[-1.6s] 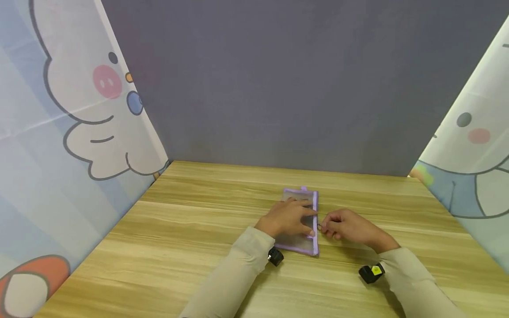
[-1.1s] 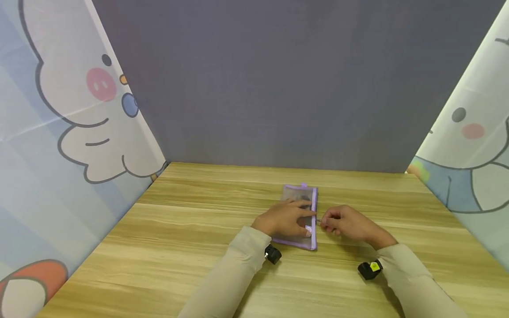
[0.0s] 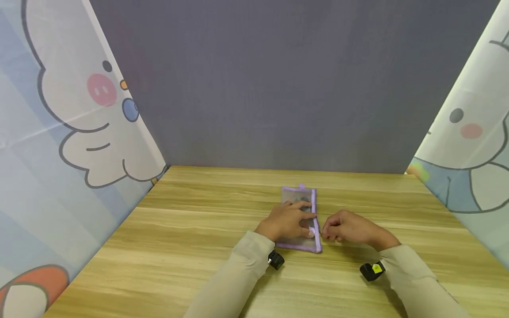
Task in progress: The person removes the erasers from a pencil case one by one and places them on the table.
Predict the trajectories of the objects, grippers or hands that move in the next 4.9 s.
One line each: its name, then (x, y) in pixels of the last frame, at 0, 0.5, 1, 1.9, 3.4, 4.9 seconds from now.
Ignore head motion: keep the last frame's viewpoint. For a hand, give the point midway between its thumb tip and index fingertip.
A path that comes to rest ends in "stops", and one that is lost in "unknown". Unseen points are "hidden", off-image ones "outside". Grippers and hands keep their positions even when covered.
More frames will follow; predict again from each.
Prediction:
right hand: (327, 238) (325, 235) (324, 238) (327, 250) (326, 246) (323, 229)

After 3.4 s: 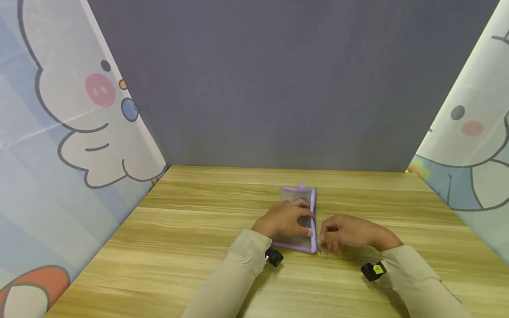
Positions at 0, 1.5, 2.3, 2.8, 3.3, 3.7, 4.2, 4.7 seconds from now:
left hand: (316, 229) (320, 225) (311, 207) (307, 204) (305, 204) stops
right hand: (326, 245) (324, 228) (322, 228) (323, 227) (319, 226) (317, 228) (317, 230) (317, 234)

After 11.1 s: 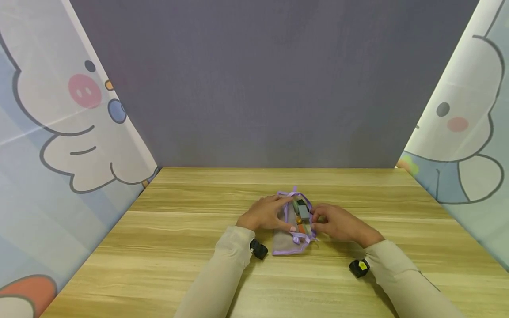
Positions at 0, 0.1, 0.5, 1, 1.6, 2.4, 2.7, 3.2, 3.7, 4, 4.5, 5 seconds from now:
right hand: (315, 229) (315, 229) (314, 226) (311, 220) (310, 208) (305, 205) (305, 206) (303, 208) (302, 208) (302, 210) stops

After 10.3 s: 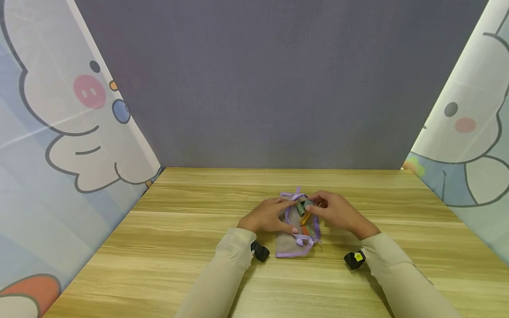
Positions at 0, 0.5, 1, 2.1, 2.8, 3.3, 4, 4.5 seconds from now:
gray-blue eraser: (308, 204) (315, 199) (321, 195) (334, 192) (343, 192) (352, 190) (358, 192) (360, 194)
right hand: (309, 206) (315, 201) (321, 197) (335, 195) (345, 194) (353, 192) (361, 193) (364, 195)

